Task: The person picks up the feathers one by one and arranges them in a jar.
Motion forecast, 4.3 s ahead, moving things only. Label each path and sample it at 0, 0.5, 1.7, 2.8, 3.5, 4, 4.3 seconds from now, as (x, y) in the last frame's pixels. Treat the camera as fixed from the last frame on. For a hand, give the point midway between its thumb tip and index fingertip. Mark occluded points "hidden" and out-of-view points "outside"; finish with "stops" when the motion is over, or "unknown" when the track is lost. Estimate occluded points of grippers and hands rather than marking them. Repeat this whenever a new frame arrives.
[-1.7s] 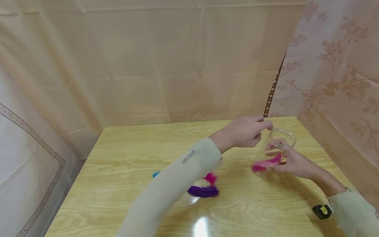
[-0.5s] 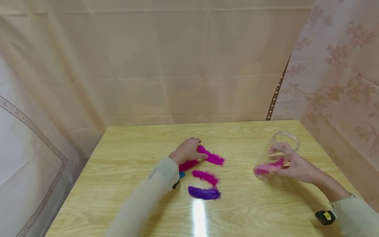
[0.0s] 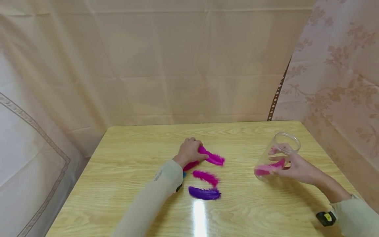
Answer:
broad magenta feather: (213, 157) (218, 156) (221, 157) (226, 141) (231, 132) (242, 134) (238, 136)
left hand: (205, 152) (209, 154) (209, 152) (213, 142) (218, 133) stops

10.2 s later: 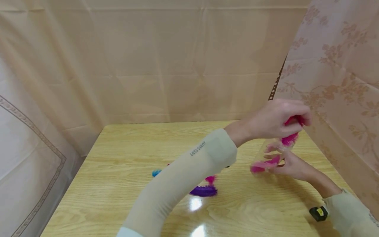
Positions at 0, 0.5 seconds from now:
left hand: (302, 125) (291, 119)

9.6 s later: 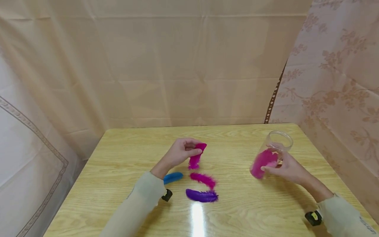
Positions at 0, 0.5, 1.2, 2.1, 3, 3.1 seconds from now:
broad magenta feather: (197, 156) (198, 156) (202, 158) (214, 158) (236, 156) (240, 155)
left hand: (202, 148) (203, 148) (205, 149) (217, 149) (240, 146) (245, 145)

